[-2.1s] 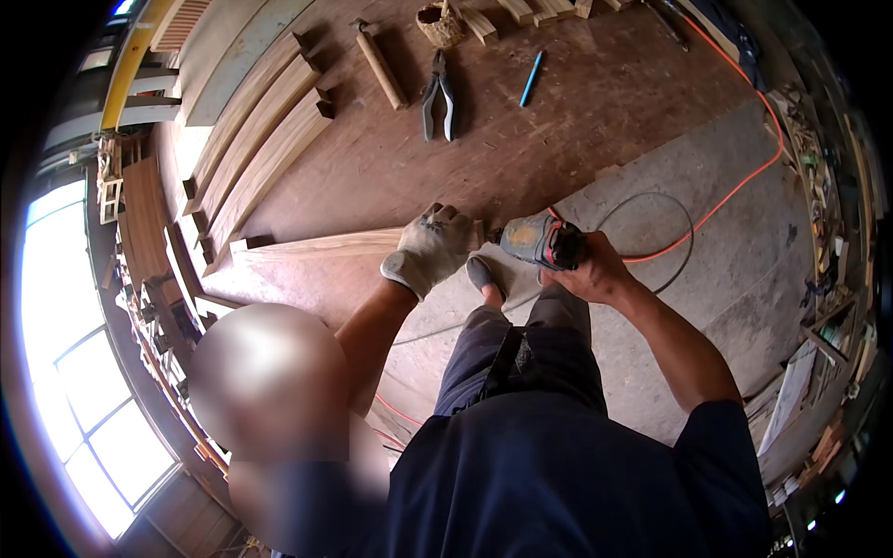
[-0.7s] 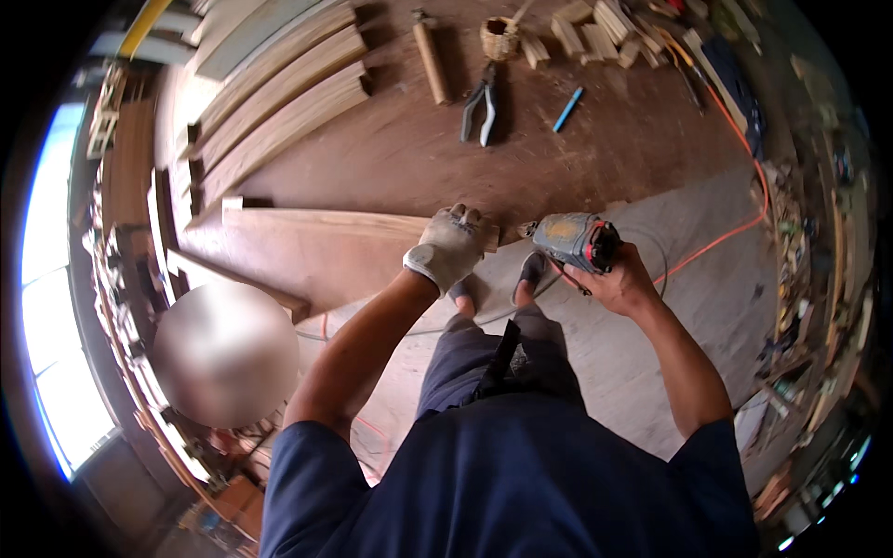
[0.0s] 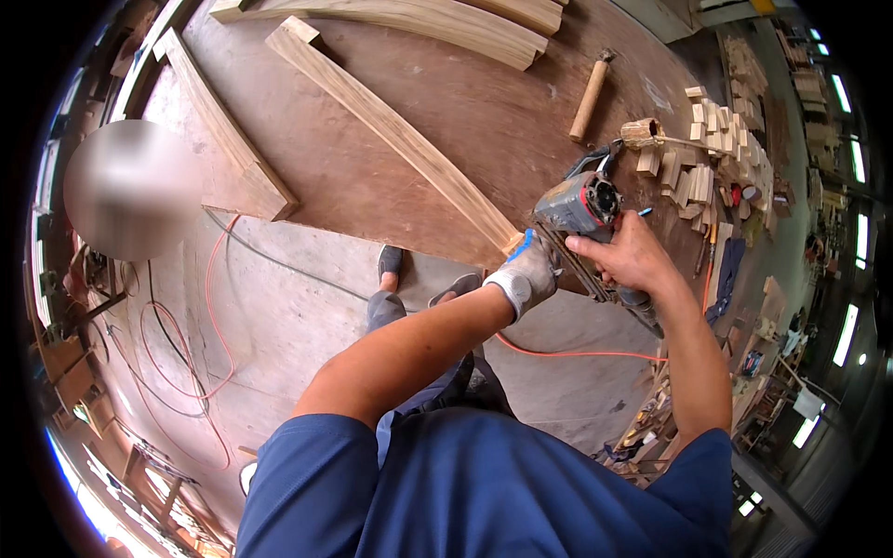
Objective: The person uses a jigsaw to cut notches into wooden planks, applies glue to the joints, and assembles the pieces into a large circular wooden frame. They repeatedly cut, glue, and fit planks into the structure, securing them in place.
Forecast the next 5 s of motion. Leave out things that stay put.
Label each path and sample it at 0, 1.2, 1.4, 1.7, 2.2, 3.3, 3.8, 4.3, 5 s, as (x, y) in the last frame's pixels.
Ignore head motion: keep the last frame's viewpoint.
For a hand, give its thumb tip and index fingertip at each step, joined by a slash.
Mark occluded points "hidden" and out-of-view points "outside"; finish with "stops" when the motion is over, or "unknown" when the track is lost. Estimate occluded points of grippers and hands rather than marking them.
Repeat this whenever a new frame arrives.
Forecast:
gray pneumatic nail gun: (586, 223) (516, 195) (520, 198) (643, 218) (653, 259) (647, 264) (647, 264) hidden hidden
curved wooden plank with end blocks: (412, 146) (399, 139) (401, 139) (406, 142) (411, 134) (381, 107) (393, 121) (282, 189) (227, 307)
curved wooden plank with end blocks: (223, 126) (223, 126) (223, 126) (223, 126) (223, 126) (163, 102) (173, 256) (259, 456) (302, 515)
left hand: (565, 266)/(566, 254) (557, 214)/(584, 217) (576, 260)/(575, 261) (542, 260)/(538, 253) (521, 240)/(518, 235) (247, 116)/(218, 129) (236, 304)/(224, 301) (318, 417)/(315, 422) (333, 474)/(342, 473)
right hand: (573, 243)/(590, 245) (542, 220)/(578, 221) (541, 220)/(582, 222) (622, 234)/(635, 229) (647, 276)/(660, 252) (429, 176)/(448, 148) (415, 164)/(434, 137) (356, 217)/(354, 198) (252, 310)/(254, 299)

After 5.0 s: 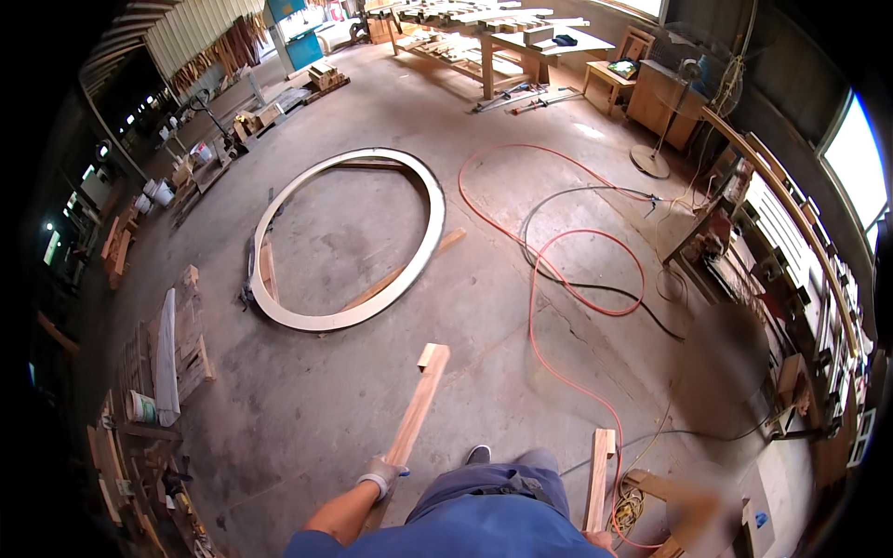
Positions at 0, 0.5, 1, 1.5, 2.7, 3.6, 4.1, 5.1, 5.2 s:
curved wooden plank with end blocks: (597, 502) (607, 363) (572, 199) (551, 180) (436, 65) (385, 35) (376, 26) (385, 6) (387, 8)
curved wooden plank with end blocks: (405, 439) (414, 342) (421, 210) (409, 140) (361, 64) (341, 48) (342, 33) (351, 11) (351, 10)
left hand: (407, 470)/(395, 462) (424, 400)/(416, 404) (438, 274)/(433, 284) (419, 190)/(412, 200) (373, 91)/(370, 98) (348, 69)/(346, 72) (342, 51)/(340, 54) (346, 26)/(346, 27) (347, 25)/(347, 26)
right hand: (578, 533)/(580, 532) (601, 393)/(607, 402) (576, 224)/(580, 229) (557, 195)/(568, 198) (435, 70)/(437, 70) (387, 37)/(389, 37) (375, 27)/(379, 28) (385, 8)/(389, 7) (387, 10)/(391, 9)

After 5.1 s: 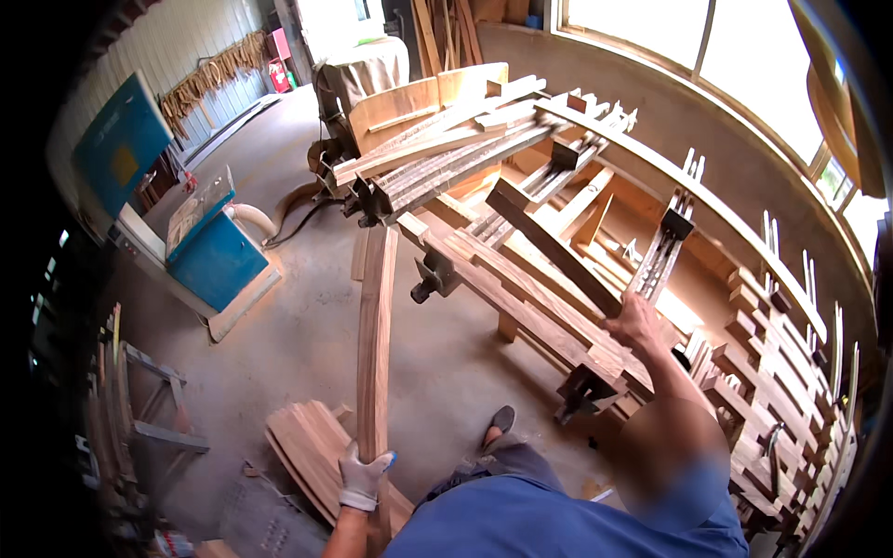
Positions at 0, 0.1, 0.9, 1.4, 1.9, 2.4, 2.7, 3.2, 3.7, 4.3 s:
curved wooden plank with end blocks: (579, 272) (574, 274) (579, 279) (568, 283) (658, 211) (587, 265) (572, 304) (565, 284) (549, 311) (549, 312)
curved wooden plank with end blocks: (373, 377) (373, 373) (425, 240) (499, 236) (447, 188) (436, 189) (450, 197) (456, 196) (444, 201) (446, 200)
left hand: (385, 456)/(374, 443) (386, 449)/(375, 436) (391, 292)/(391, 277) (444, 270)/(448, 254) (430, 235)/(423, 222) (418, 232)/(412, 221) (424, 237)/(421, 222) (426, 239)/(424, 225) (419, 243)/(416, 229) (421, 237)/(418, 221)
right hand: (602, 325)/(622, 313) (595, 316)/(613, 306) (578, 268)/(581, 265) (556, 276)/(567, 265) (648, 157)/(650, 163) (612, 244)/(615, 256) (587, 277)/(588, 293) (562, 264)/(579, 271) (545, 290)/(565, 312) (542, 295)/(563, 316)

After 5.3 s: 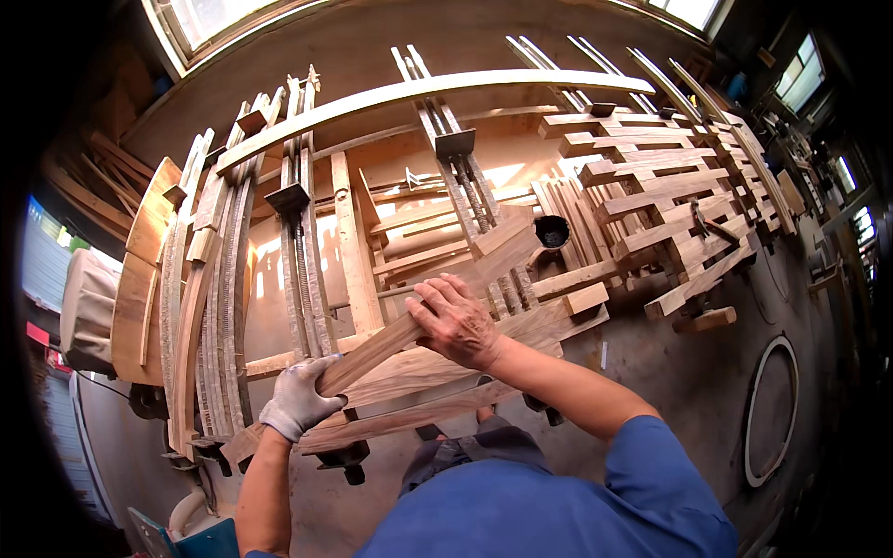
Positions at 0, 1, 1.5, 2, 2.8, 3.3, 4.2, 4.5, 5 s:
curved wooden plank with end blocks: (384, 346) (373, 345) (362, 333) (394, 261) (402, 194) (297, 255) (394, 326) (408, 319) (410, 326)
left hand: (342, 400)/(336, 360) (359, 364)/(362, 335) (356, 336)/(361, 308) (366, 302)/(351, 257) (393, 258)/(378, 216) (338, 252)/(349, 244) (393, 339)/(374, 321) (403, 336)/(380, 311) (402, 340)/(381, 321)
right hand: (423, 332)/(414, 302) (462, 309)/(449, 284) (460, 306)/(439, 281) (452, 224)/(447, 219) (465, 126)/(448, 100) (433, 281)/(437, 250) (447, 319)/(447, 300) (441, 322)/(442, 301) (436, 332)/(441, 309)

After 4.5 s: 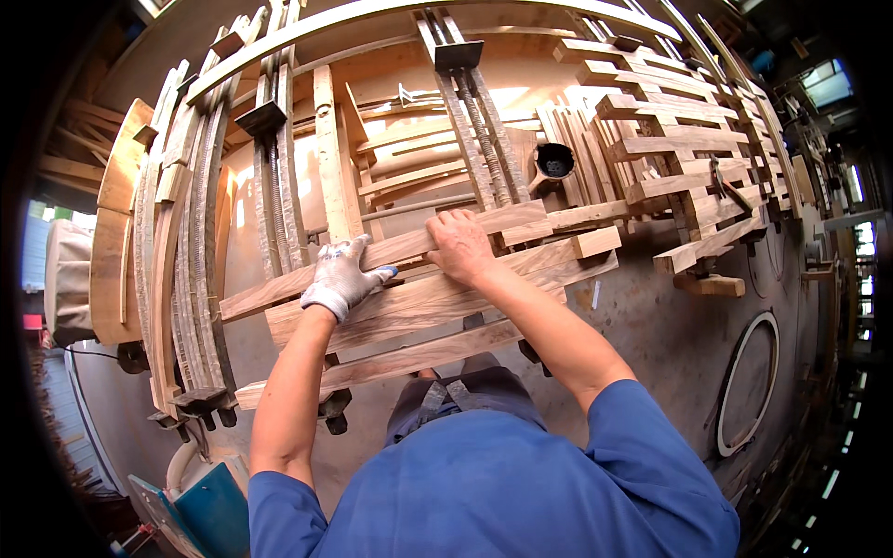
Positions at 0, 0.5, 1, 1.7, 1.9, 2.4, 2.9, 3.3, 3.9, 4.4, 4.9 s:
curved wooden plank with end blocks: (393, 251) (396, 259) (396, 258) (384, 262) (374, 266) (388, 263) (394, 256) (394, 256) hidden hidden hidden
left hand: (387, 271)/(363, 241) (386, 275)/(364, 252) (385, 277)/(363, 251) (438, 265)/(400, 232) (435, 263)/(397, 231) (427, 256)/(393, 220) (594, 445)/(602, 428) (570, 373)/(562, 375) (669, 341)/(660, 339) (740, 299)/(737, 301) (734, 299)/(728, 297)
right hand: (431, 254)/(433, 231) (426, 266)/(432, 240) (425, 266)/(431, 242) (504, 316)/(502, 304) (523, 324)/(523, 317) (550, 460)/(554, 461) (541, 488)/(539, 491) (628, 470)/(623, 471) (676, 449)/(670, 450) (697, 415)/(693, 418) (778, 361)/(775, 363)

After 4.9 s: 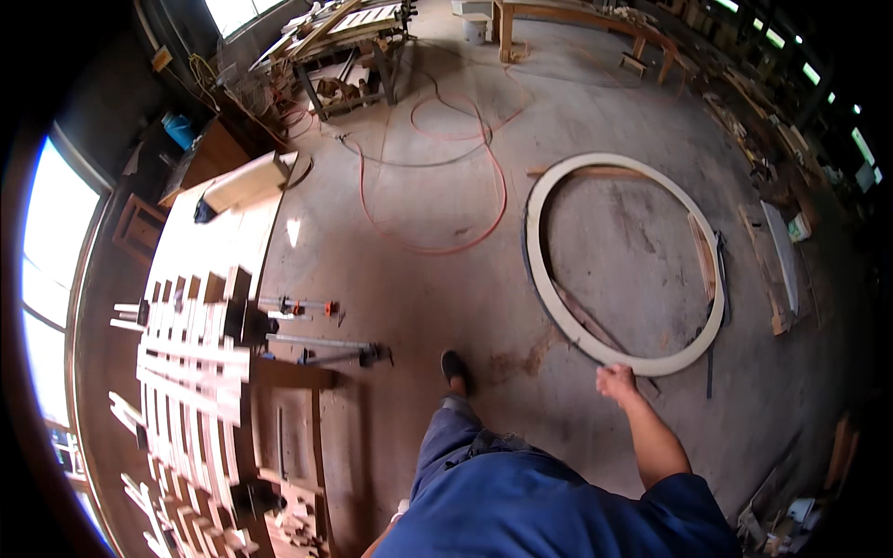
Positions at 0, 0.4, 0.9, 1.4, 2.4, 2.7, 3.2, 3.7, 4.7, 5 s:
left hand: (426, 493)/(422, 494) (380, 259)/(383, 264) (406, 247)/(406, 254) (436, 141)/(436, 146) (510, 81)/(509, 84) (522, 65)/(521, 70) (552, 31)/(550, 34) (546, 17)/(543, 19) (551, 4)/(550, 1) (557, 8)/(557, 6)
right hand: (598, 374)/(599, 378) (564, 380)/(566, 388) (559, 188)/(561, 194) (566, 162)/(566, 165) (604, 68)/(605, 71) (606, 75)/(606, 78) (609, 83)/(610, 86) (602, 28)/(605, 30) (583, 18)/(591, 19) (586, 16)/(592, 18)

